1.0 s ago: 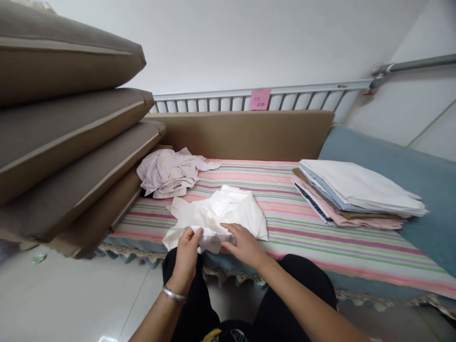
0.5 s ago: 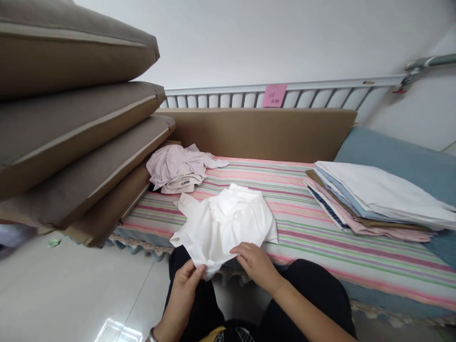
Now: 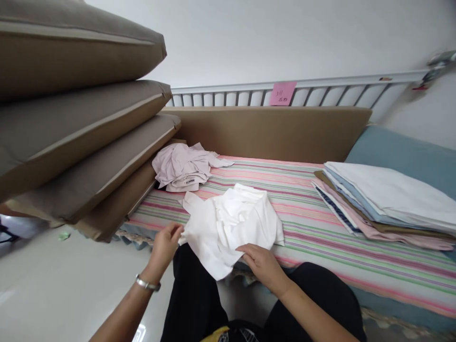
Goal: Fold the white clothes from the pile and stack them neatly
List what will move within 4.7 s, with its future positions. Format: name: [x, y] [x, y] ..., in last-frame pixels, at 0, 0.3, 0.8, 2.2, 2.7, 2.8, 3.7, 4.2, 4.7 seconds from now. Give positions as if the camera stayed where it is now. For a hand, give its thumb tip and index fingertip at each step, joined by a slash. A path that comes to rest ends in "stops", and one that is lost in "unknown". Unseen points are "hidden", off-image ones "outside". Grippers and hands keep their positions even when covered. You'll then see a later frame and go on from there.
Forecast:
white long-sleeved shirt: [229, 226] [231, 225] [247, 192] [294, 199] [287, 59] [266, 112] [247, 205] [247, 209] [251, 205]
left hand: [184, 229]/[185, 231] [198, 219]/[191, 221] [188, 151]/[186, 158] [205, 144]/[203, 145] [203, 3]/[175, 18] [198, 113]/[199, 110] [194, 216]/[198, 215] [191, 195]/[187, 199] [166, 195]/[163, 197]
right hand: [245, 253]/[235, 252] [245, 253]/[235, 252] [301, 157]/[294, 162] [418, 88]/[415, 98] outside [404, 48]/[390, 68] [293, 238]/[290, 243] [324, 222]/[318, 225] [329, 223]/[328, 227]

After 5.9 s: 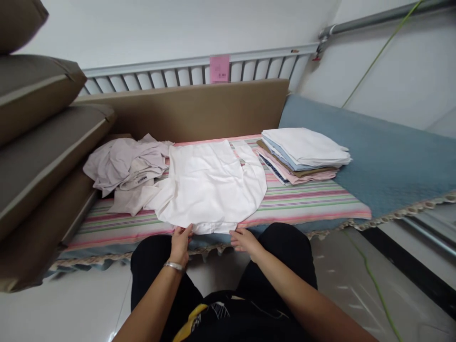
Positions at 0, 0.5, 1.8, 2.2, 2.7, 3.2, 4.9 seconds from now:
white long-sleeved shirt: [208, 187] [206, 187] [205, 174] [204, 173] [204, 186] stops
left hand: [192, 223]/[189, 227] [199, 218]/[196, 217] [190, 192]/[188, 189] [188, 194]/[185, 195] [196, 211]/[199, 206] [188, 182]/[186, 175] [183, 154]/[179, 150]
right hand: [230, 229]/[230, 232] [233, 222]/[233, 226] [223, 185]/[218, 179] [222, 187]/[223, 189] [227, 201]/[223, 201] [227, 178]/[228, 172] [217, 148]/[218, 146]

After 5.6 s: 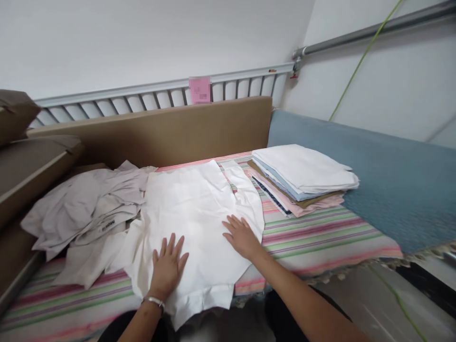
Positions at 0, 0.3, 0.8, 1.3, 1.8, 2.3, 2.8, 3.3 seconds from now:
white long-sleeved shirt: [194, 228] [197, 226] [197, 231] [201, 231] [199, 227] [203, 225] [202, 216] [198, 201]
left hand: [184, 254]/[183, 237] [185, 254]/[182, 238] [154, 257]/[144, 247] [178, 254]/[173, 241] [161, 264]/[156, 255] [232, 246]/[230, 228] [226, 203]/[223, 196] [226, 172]/[221, 167]
right hand: [225, 234]/[223, 222] [256, 218]/[258, 208] [233, 231]/[232, 219] [241, 220]/[240, 211] [267, 205]/[269, 199] [269, 206]/[267, 207] [263, 203]/[262, 203] [258, 210]/[255, 216]

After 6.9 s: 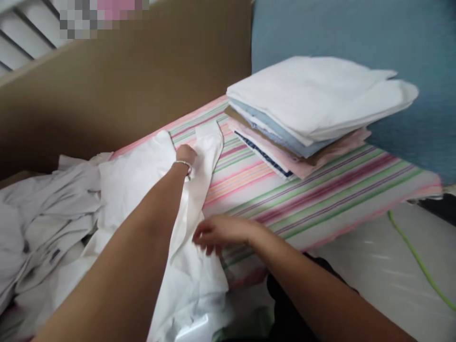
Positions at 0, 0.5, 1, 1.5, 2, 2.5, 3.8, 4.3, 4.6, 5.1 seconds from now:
white long-sleeved shirt: [167, 233] [151, 252] [149, 250] [156, 250] [155, 248] [156, 250] [147, 226] [160, 207] [163, 206] [153, 238]
left hand: [194, 154]/[194, 153] [110, 174]/[106, 176] [88, 216]/[85, 219] [141, 241]/[124, 227] [82, 238]/[94, 230] [20, 234]/[30, 218] [89, 143]/[86, 144] [153, 137]/[153, 138] [157, 137]/[150, 131] [109, 285]/[110, 269]
right hand: [197, 244]/[196, 251] [194, 292]/[204, 289] [191, 303]/[203, 301] [182, 207]/[182, 206] [192, 193]/[185, 198] [184, 207]/[182, 209] [183, 248]/[180, 250] unknown

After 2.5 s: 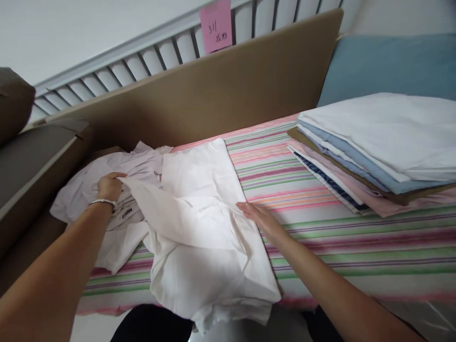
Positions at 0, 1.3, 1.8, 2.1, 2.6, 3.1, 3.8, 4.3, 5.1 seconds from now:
white long-sleeved shirt: [207, 233] [204, 209] [203, 199] [206, 200] [205, 221] [195, 232] [186, 239] [189, 227] [202, 223]
left hand: [120, 184]/[125, 176] [173, 132]/[172, 133] [212, 138]/[211, 139] [216, 140]/[211, 133] [165, 246]/[165, 234] [215, 300]/[220, 278] [230, 284]/[238, 263] [232, 289]/[233, 263] [254, 258]/[254, 245]
right hand: [245, 202]/[236, 205] [232, 239]/[229, 240] unknown

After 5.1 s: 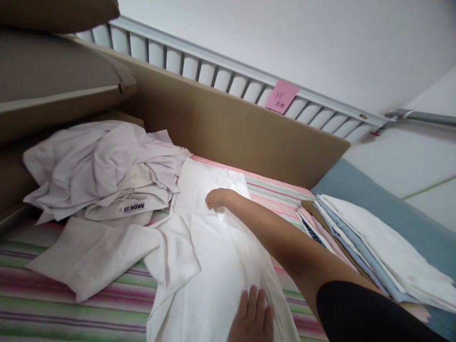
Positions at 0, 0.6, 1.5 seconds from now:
white long-sleeved shirt: [212, 255] [211, 258] [213, 235]
right hand: [214, 209]/[211, 209] [219, 203]/[217, 206] [232, 202]/[232, 193]

